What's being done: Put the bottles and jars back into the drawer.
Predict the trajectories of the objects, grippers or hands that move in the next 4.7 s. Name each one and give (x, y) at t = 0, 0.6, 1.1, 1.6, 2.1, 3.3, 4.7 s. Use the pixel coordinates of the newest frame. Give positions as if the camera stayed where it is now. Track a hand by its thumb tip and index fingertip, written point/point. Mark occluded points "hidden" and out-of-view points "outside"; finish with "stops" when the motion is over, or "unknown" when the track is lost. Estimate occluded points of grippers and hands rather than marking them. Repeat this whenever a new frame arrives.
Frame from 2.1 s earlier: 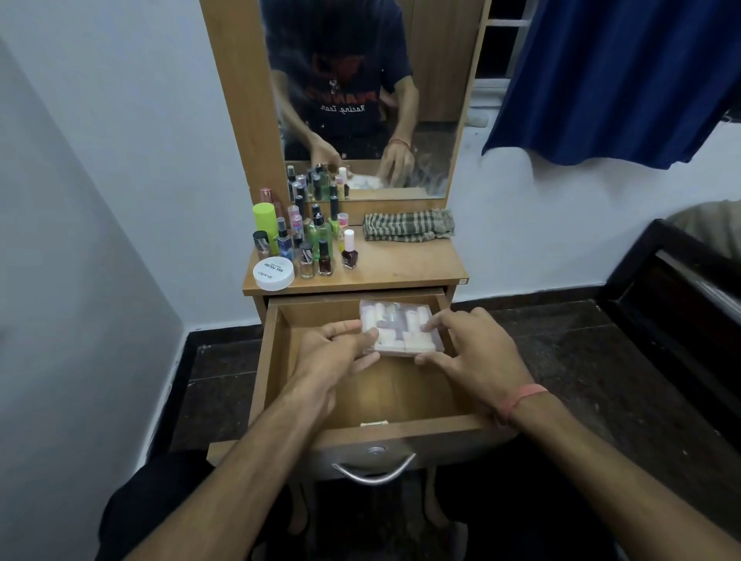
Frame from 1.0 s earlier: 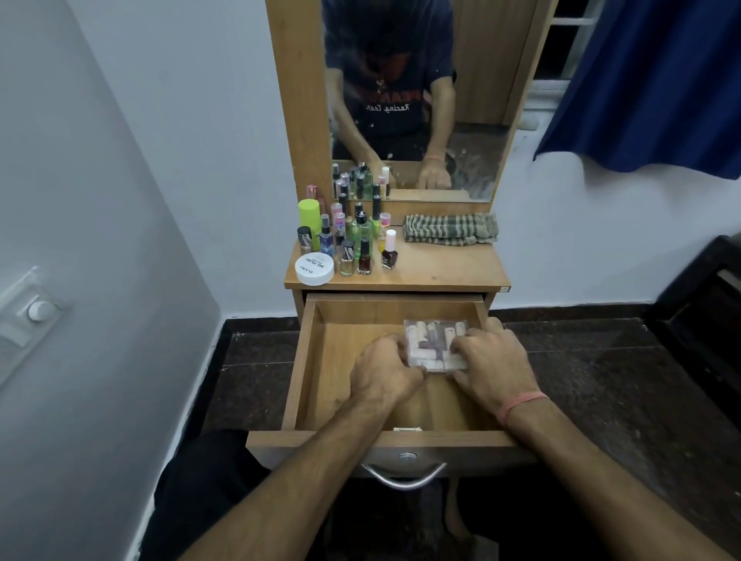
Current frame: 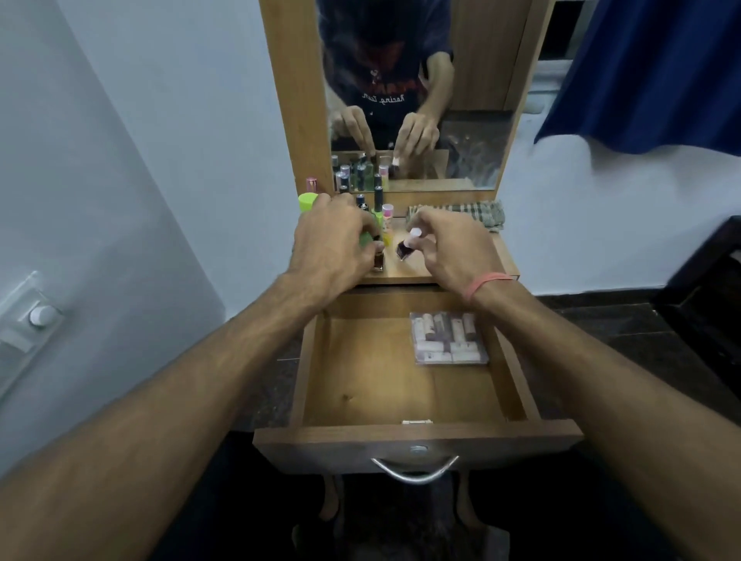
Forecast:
dark nail polish with white cap: (409, 244) (489, 362) stops
dark red nail polish with black cap: (377, 257) (458, 355) (463, 362) stops
clear nail polish with wide black cap: (349, 253) (349, 253) (349, 253) (349, 253) (348, 249) (426, 360) (424, 364)
yellow lip balm with pink cap: (388, 224) (388, 224) (388, 224) (388, 224) (388, 224) (452, 363) (448, 366)
left hand: (385, 237)/(375, 225) (460, 337)/(460, 327) (463, 345)/(469, 336) (466, 352)/(471, 332) (358, 233)/(349, 215) (425, 359)/(427, 346) (358, 246)/(350, 232)
right hand: (412, 236)/(413, 233) (488, 362)/(490, 354) (487, 351)/(490, 340) (469, 319)/(473, 304) (401, 218)/(391, 193) (450, 355)/(451, 350) (360, 223)/(358, 202)

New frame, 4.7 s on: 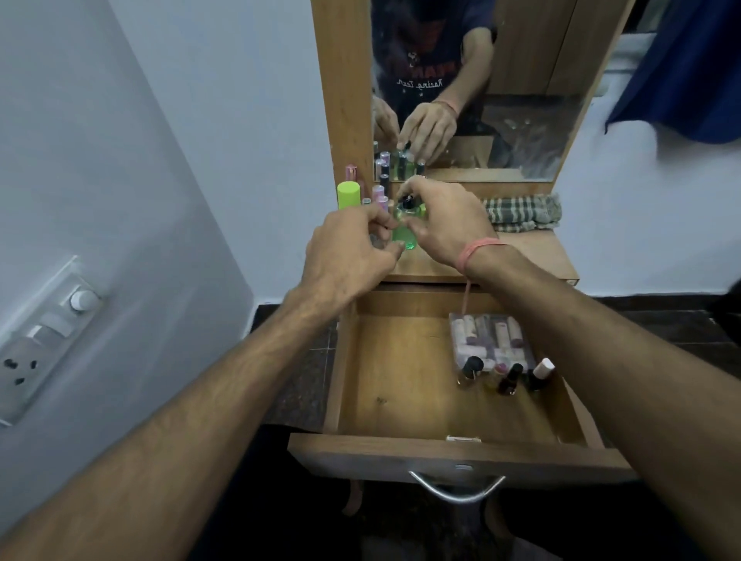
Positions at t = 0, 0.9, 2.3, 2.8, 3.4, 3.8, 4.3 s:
green glass bottle with black cap: (406, 226) (542, 419) (538, 424) stops
small blue spray bottle: (370, 224) (370, 224) (368, 221) (382, 231) (487, 385) (479, 391) (477, 388)
slim clear bottle with black cap: (385, 238) (385, 238) (383, 231) (436, 265) (510, 391) (503, 395) (503, 397)
left hand: (402, 242)/(393, 226) (509, 379)/(533, 404) (375, 202)/(370, 187) (389, 217)/(388, 207) (499, 368)/(503, 358) (492, 377)/(496, 362) (492, 376)/(494, 359)
right hand: (404, 215)/(403, 193) (561, 438)/(554, 412) (385, 229)/(381, 208) (435, 268)/(443, 259) (510, 400)/(515, 383) (503, 394)/(502, 374) (503, 396)/(502, 378)

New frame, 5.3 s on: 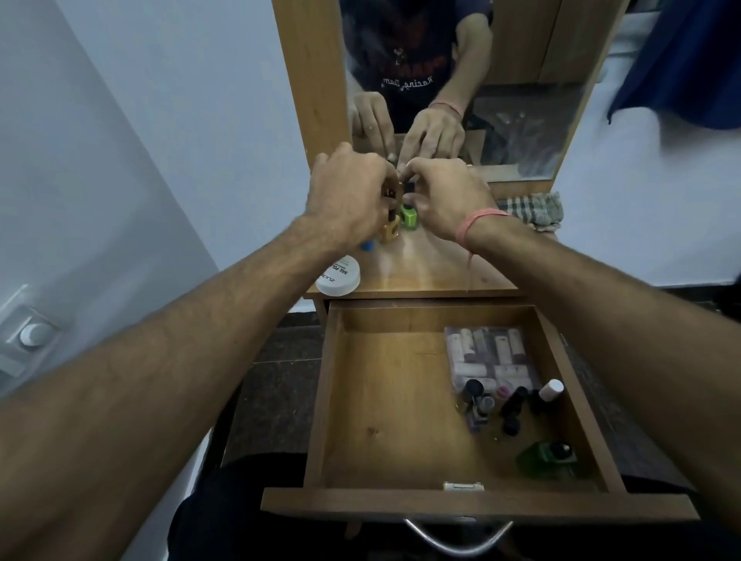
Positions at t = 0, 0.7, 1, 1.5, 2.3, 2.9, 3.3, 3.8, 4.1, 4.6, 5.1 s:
orange nail polish with black cap: (390, 220) (481, 342) (499, 417) (497, 432) (492, 447) stops
lime nail polish with black cap: (409, 212) (543, 352) (553, 404) (538, 414) (535, 420) stops
round white jar: (338, 275) (338, 275) (338, 275) (338, 275) (338, 275) (335, 275) (357, 350) (362, 449) stops
small brownish nail polish with black cap: (323, 241) (323, 241) (323, 241) (323, 241) (323, 241) (323, 241) (323, 241) (323, 241) (323, 241) (320, 237) (340, 262)
blue lip balm with purple cap: (367, 242) (367, 242) (367, 242) (367, 242) (367, 242) (367, 242) (367, 242) (367, 242) (367, 242) (363, 229) (386, 290)
left hand: (392, 188)/(395, 175) (482, 318)/(489, 298) (510, 397)/(516, 370) (508, 423)/(520, 405) (496, 442)/(510, 412) (321, 270)/(316, 268) (336, 339)/(336, 340) (352, 413)/(352, 390) (338, 338)/(333, 333) (330, 228)/(321, 214) (344, 272)/(348, 250)
right hand: (408, 194)/(401, 177) (568, 331)/(572, 319) (567, 394)/(580, 388) (534, 403)/(568, 400) (521, 389)/(555, 393) (349, 271)/(358, 257) (367, 350)/(378, 333) (365, 442)/(365, 429) (361, 411)/(361, 392) (359, 210)/(360, 195) (385, 279)/(387, 260)

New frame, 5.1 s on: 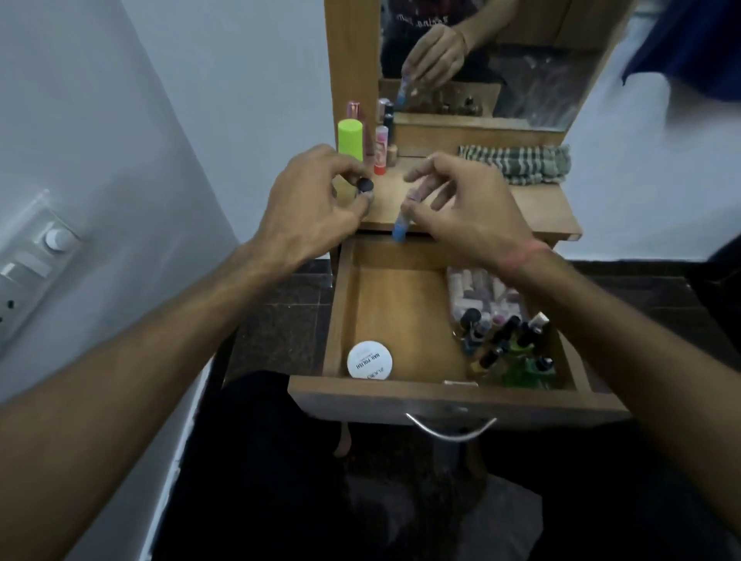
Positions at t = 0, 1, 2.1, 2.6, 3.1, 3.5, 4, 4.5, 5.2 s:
small brownish nail polish with black cap: (364, 189) (409, 357) stops
blue lip balm with purple cap: (404, 219) (434, 365) stops
lime green cylindrical container: (350, 141) (350, 141) (351, 150) (376, 246) (376, 301) (372, 308) stops
red lip balm with pink cap: (380, 150) (380, 150) (381, 152) (401, 249) (409, 319) stops
pink perfume bottle: (354, 116) (354, 116) (354, 116) (354, 116) (354, 116) (354, 116) (354, 116) (353, 131) (348, 145)
beige nail polish with tall black cap: (391, 141) (391, 141) (391, 141) (391, 141) (391, 141) (391, 141) (391, 141) (387, 136) (407, 147)
left hand: (368, 197)/(372, 177) (412, 372)/(416, 351) (363, 139)/(352, 112) (384, 250)/(378, 224) (384, 307)/(380, 278) (380, 310)/(374, 282) (362, 181)/(358, 172) (374, 141)/(328, 124) (378, 146)/(358, 142)
right hand: (408, 203)/(411, 187) (435, 371)/(434, 359) (379, 138)/(383, 129) (407, 245)/(408, 235) (414, 313)/(412, 306) (409, 314)/(401, 304) (402, 238)/(401, 232) (380, 138)/(402, 140) (398, 164)/(410, 153)

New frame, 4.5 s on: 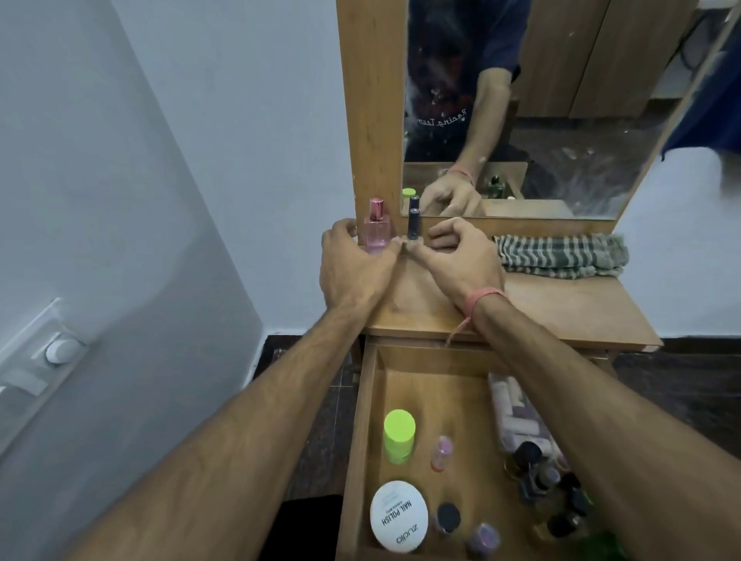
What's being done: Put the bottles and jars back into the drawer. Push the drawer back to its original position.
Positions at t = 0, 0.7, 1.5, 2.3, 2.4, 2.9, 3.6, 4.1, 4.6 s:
wooden drawer with metal handle: (498, 486) (498, 486) (498, 486) (498, 486) (498, 486) (501, 492) (489, 393) (478, 367) (473, 360)
pink perfume bottle: (376, 227) (371, 248) (402, 378) (404, 398) (404, 398) (404, 398) hidden hidden hidden
beige nail polish with tall black cap: (413, 231) (436, 247) (459, 399) (458, 421) (458, 421) (458, 421) hidden hidden hidden
left hand: (399, 236)/(350, 218) (404, 247)/(382, 242) (408, 383)/(404, 353) (399, 401)/(385, 350) (410, 443)/(392, 386) outside/(387, 434) (433, 426)/(419, 354) (424, 363)/(401, 311) (417, 349)/(398, 313)
right hand: (406, 236)/(430, 234) (426, 264)/(440, 251) (457, 416)/(455, 401) (496, 441)/(495, 377) (544, 476)/(543, 394) outside/(624, 433) (551, 462)/(570, 360) (530, 390)/(560, 324) (525, 364)/(561, 325)

